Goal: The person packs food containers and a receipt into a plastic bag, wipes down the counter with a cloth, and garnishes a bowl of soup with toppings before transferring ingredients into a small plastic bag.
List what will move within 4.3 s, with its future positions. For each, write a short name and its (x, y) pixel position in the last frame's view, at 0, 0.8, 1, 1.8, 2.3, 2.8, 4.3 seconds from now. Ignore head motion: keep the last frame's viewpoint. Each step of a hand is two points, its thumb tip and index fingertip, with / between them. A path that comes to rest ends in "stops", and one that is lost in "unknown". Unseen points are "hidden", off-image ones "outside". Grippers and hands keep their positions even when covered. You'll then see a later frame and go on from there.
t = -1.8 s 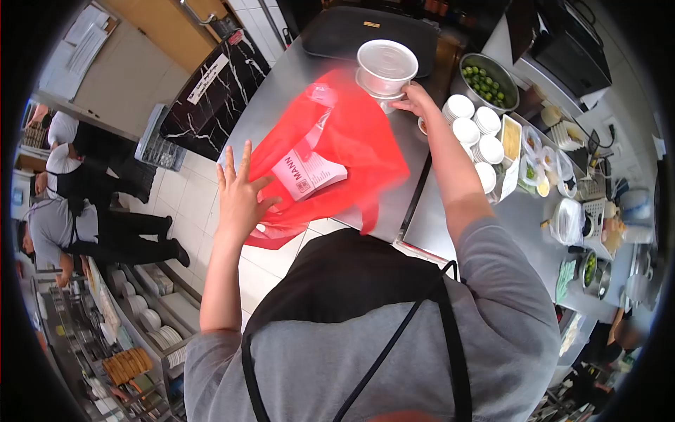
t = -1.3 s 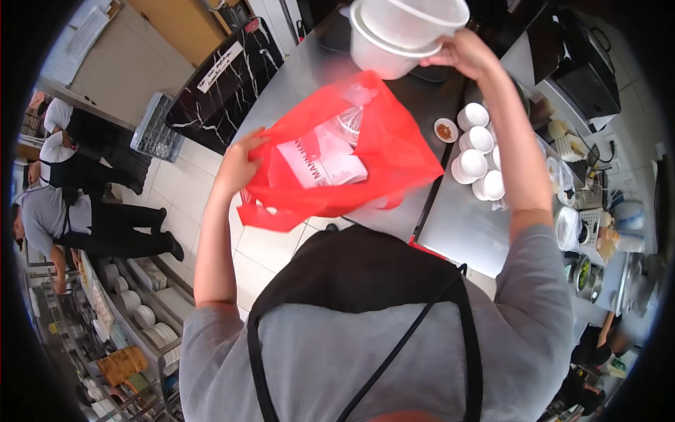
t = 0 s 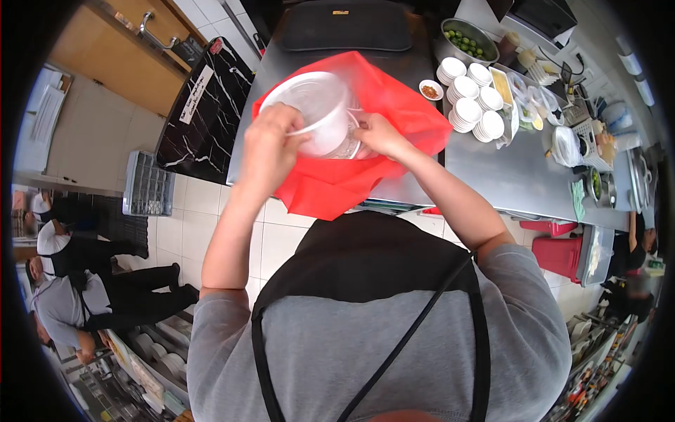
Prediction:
red plastic bag: (353, 142) (353, 142) (353, 142) (363, 132) (346, 132) stops
translucent lidded food tub: (310, 111) (333, 136) (327, 150) hidden hidden hidden hidden
white lidded food tub: (348, 142) (429, 86) (375, 96) (330, 112) stops
printed paper receipt: (517, 121) (517, 121) (517, 121) (505, 120) (500, 119) (506, 130) (499, 127)
left hand: (304, 137)/(297, 127) (347, 167)/(346, 157) (326, 171)/(297, 157) (399, 187)/(400, 170) (511, 161)/(508, 162) (516, 137)/(504, 132) (503, 140)/(500, 139)
right hand: (352, 129)/(345, 122) (469, 83)/(454, 79) (420, 83)/(404, 77) (512, 96)/(512, 78) (519, 134)/(517, 126) (528, 144)/(525, 144) (522, 142)/(519, 143)

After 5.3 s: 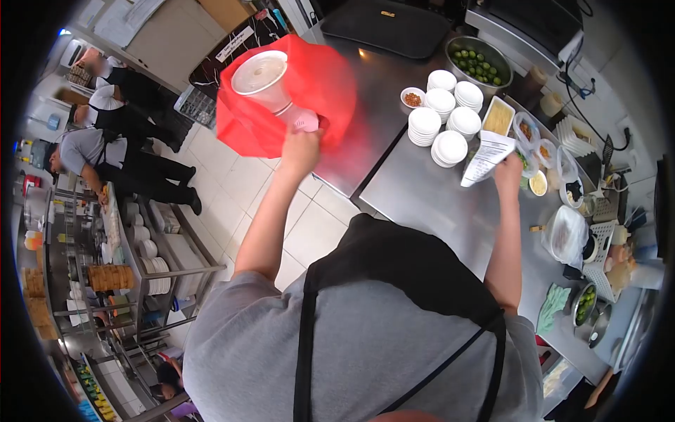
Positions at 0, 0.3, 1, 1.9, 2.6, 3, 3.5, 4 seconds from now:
red plastic bag: (290, 97) (291, 102) (268, 102) (275, 105) (289, 116) stops
printed paper receipt: (487, 157) (481, 114) (318, 117) (319, 123) (326, 126) (326, 129) stops
small clear condiment bag: hidden (431, 113) (308, 92) (301, 89) hidden hidden hidden hidden
left hand: (309, 148)/(316, 134) (321, 154)/(328, 148) (315, 151)/(313, 147) (310, 160)/(318, 147) (308, 151)/(317, 148) (312, 147)/(315, 146) (313, 144)/(318, 142) (311, 141)/(318, 139)
right hand: (498, 154)/(498, 148) (472, 100)/(472, 88) (319, 108)/(320, 104) (306, 107)/(301, 87) (336, 125)/(336, 103) (340, 128)/(338, 108) stops

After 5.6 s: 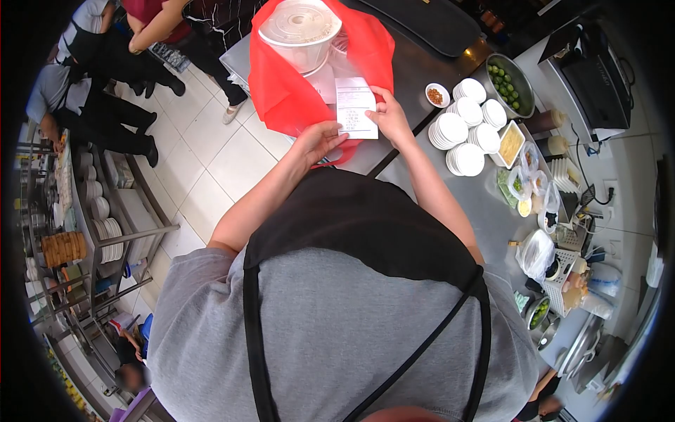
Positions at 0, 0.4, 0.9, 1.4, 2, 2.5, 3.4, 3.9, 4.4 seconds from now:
red plastic bag: (314, 82) (314, 82) (314, 82) (314, 82) (314, 82) (314, 82) (319, 71) (319, 67) (315, 39)
printed paper receipt: (355, 108) (355, 108) (355, 109) (355, 109) (353, 112) (359, 104) (354, 86) (354, 86) hidden
left hand: (338, 124)/(342, 123) (337, 123)/(341, 123) (340, 120)/(343, 120) (340, 121)/(343, 120) (338, 124)/(341, 123) (313, 118)/(305, 93) (241, 98)/(228, 72) (238, 106)/(229, 69) outside

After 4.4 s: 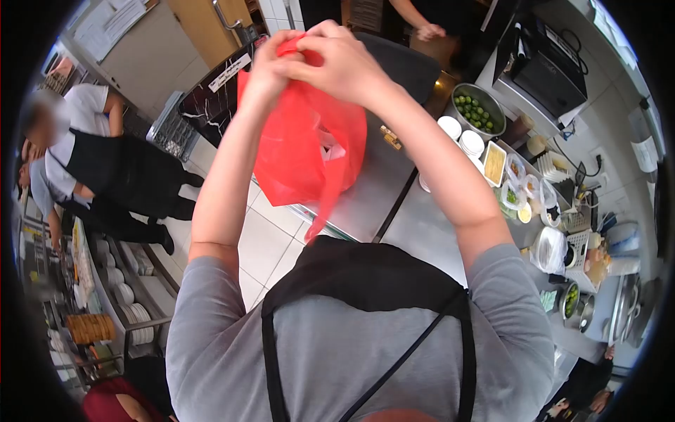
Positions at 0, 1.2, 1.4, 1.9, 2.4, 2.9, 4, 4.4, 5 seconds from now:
red plastic bag: (306, 137) (375, 33) (377, 38) (365, 42) stops
green cleaning cloth: (547, 300) (547, 300) (547, 300) (547, 300) (551, 306) (537, 280) (478, 229) (391, 247) (318, 163)
wooden clothespin: (524, 250) (524, 250) (524, 250) (524, 250) (524, 250) (524, 250) (376, 285) (311, 321) (270, 346)
left hand: (295, 55)/(295, 33) outside outside outside (571, 97)/(570, 89) (519, 253)/(516, 247) (377, 299)/(372, 299) (309, 333)/(308, 332) (266, 344)/(269, 354)
right hand: (291, 69)/(303, 49) (455, 246)/(465, 240) (454, 246)/(465, 240) (460, 253)/(470, 248) (545, 309)/(549, 310) (521, 281)/(535, 278) (463, 234)/(472, 214) (386, 256)/(384, 234) (302, 174)/(316, 148)

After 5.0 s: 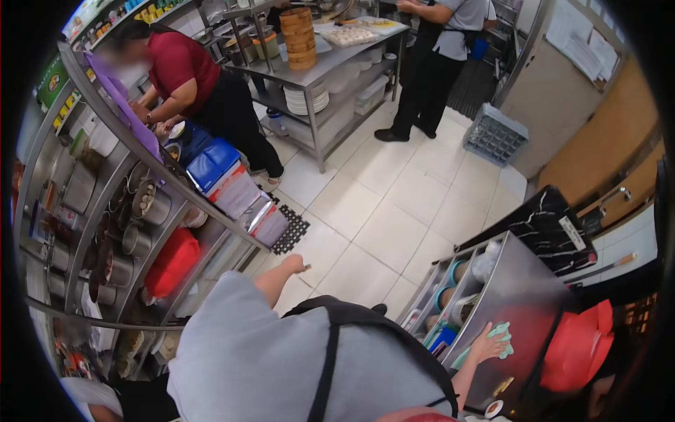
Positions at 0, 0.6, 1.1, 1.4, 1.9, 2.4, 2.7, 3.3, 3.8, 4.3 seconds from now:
green cleaning cloth: (499, 340) (514, 247) (464, 338) (470, 338) (509, 245) (493, 289) (456, 352) (435, 399) outside outside
wooden clothespin: (306, 268) (309, 279) (303, 282) (285, 289) (297, 282) (305, 273) (318, 263) (311, 283) (353, 357) (345, 400)
left hand: (311, 267)/(297, 267) (308, 281)/(302, 280) (303, 283)/(295, 282) (283, 293)/(276, 291) (294, 287)/(289, 286) (302, 277)/(296, 274) (313, 267)/(308, 262) (310, 290)/(303, 282) (347, 362)/(351, 355) (339, 407)/(343, 402)
right hand: (490, 324)/(508, 333) (506, 234)/(520, 231) (453, 328)/(468, 318) (460, 322)/(477, 315) (501, 243)/(512, 233) (481, 294)/(494, 283) (441, 360)/(457, 349) (422, 394)/(438, 396) outside outside

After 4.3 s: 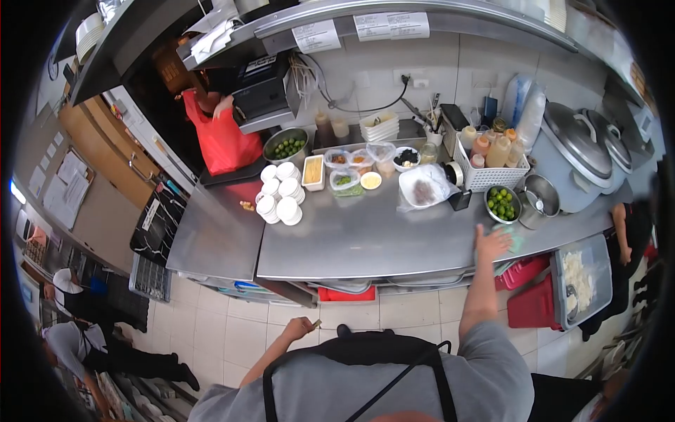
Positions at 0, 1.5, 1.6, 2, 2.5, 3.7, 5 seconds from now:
green cleaning cloth: (506, 238) (383, 223) (383, 223) (383, 223) (383, 223) (383, 223) (219, 303)
wooden clothespin: (315, 325) (331, 232) stops
left hand: (315, 328)/(310, 327) (309, 108)/(304, 97) (306, 64)/(306, 62) (286, 55)/(284, 45) (280, 52)/(274, 39) (291, 320)/(286, 324) (198, 293)/(198, 294)
right hand: (479, 228)/(503, 228) (384, 100)/(392, 76) (373, 70)/(384, 51) (379, 42)/(384, 38) (378, 39)/(381, 39) (334, 105)/(341, 101) (223, 257)/(224, 250)

